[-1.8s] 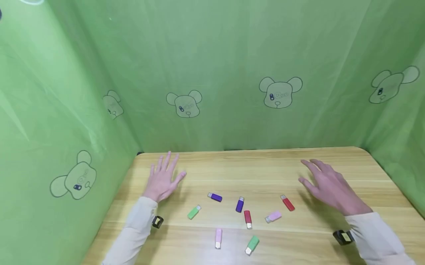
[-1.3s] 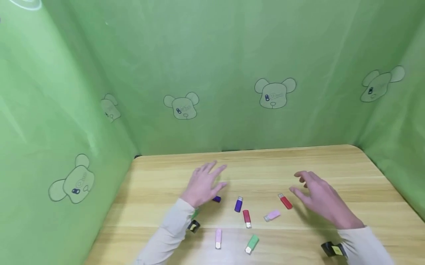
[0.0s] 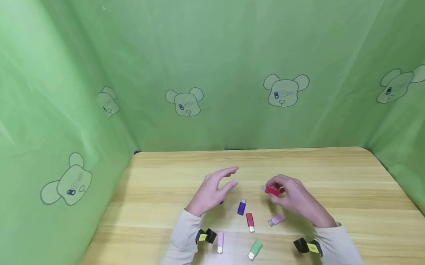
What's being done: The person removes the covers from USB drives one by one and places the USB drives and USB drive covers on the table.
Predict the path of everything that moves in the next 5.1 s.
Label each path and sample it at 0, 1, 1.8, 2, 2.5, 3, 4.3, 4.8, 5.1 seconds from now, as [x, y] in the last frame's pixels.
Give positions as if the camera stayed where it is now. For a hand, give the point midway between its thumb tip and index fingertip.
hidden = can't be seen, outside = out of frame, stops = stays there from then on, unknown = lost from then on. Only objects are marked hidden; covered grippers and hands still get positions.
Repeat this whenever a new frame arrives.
red USB drive: [271, 191] [251, 183] [250, 186] [249, 186] [270, 179] [266, 164] [247, 168] stops
clear USB cap: [263, 188] [241, 183] [241, 185] [240, 186] [223, 179] [230, 169] [237, 167] stops
left hand: [248, 174] [254, 182] [253, 185] [252, 185] [235, 177] [242, 169] [248, 167] [235, 161] [221, 161]
right hand: [278, 191] [258, 186] [259, 189] [259, 189] [277, 181] [274, 165] [256, 168] [273, 169] [280, 197]

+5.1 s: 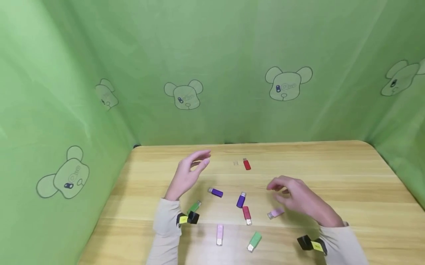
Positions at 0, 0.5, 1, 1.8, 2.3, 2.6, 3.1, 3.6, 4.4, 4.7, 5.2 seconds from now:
pink USB drive: [276, 213] [275, 213] [275, 202] [246, 175] [245, 174] [244, 174] [268, 163] [263, 161] [254, 164] stops
clear USB cap: [270, 216] [270, 216] [268, 204] [238, 176] [237, 174] [237, 175] [215, 163] [218, 168] [219, 163] [227, 163] [231, 163]
left hand: [221, 156] [217, 158] [227, 162] [248, 173] [248, 172] [245, 172] [223, 163] [228, 167] [229, 164] [237, 163] [241, 164]
right hand: [280, 192] [282, 212] [279, 202] [253, 173] [251, 173] [254, 172] [280, 162] [272, 160] [265, 161] [270, 160] [281, 163]

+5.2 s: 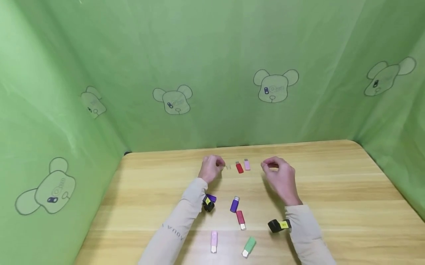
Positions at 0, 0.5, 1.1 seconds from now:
left hand: [234, 165] [230, 160] [210, 160]
right hand: [272, 163] [263, 172] [243, 200]

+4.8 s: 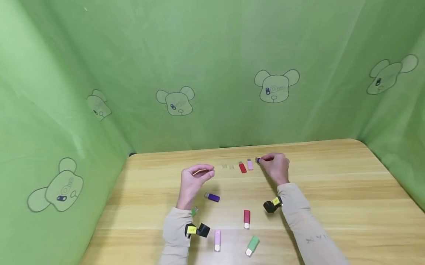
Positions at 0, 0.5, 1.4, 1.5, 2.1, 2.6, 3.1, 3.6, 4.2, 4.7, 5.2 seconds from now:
red USB drive: [246, 219] [246, 219] [246, 219] [246, 219] [246, 219] [247, 218] [245, 222] [245, 211] [244, 185] stops
clear USB cap: [246, 226] [246, 226] [246, 226] [246, 226] [246, 226] [247, 225] [242, 229] [239, 216] [236, 185] stops
left hand: [224, 170] [222, 172] [227, 163] [227, 162] [227, 159] [227, 168] [229, 170] [233, 175] [248, 182] stops
right hand: [269, 159] [267, 159] [275, 168] [271, 174] [258, 204] [254, 216] [254, 220] [256, 211] [257, 184] stops

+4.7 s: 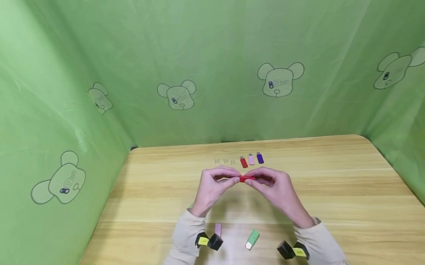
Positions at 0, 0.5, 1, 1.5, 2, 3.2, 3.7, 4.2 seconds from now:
red USB drive: [246, 179] [244, 179] [244, 182] [247, 179] [273, 159] [268, 154] stops
clear USB cap: [238, 179] [238, 179] [238, 182] [226, 177] [204, 170] [210, 160] stops
left hand: [250, 176] [249, 177] [249, 178] [235, 175] [215, 168] [220, 160] [223, 158] [218, 154]
right hand: [256, 178] [257, 178] [257, 179] [262, 177] [285, 159] [275, 163] [259, 215] [260, 239]

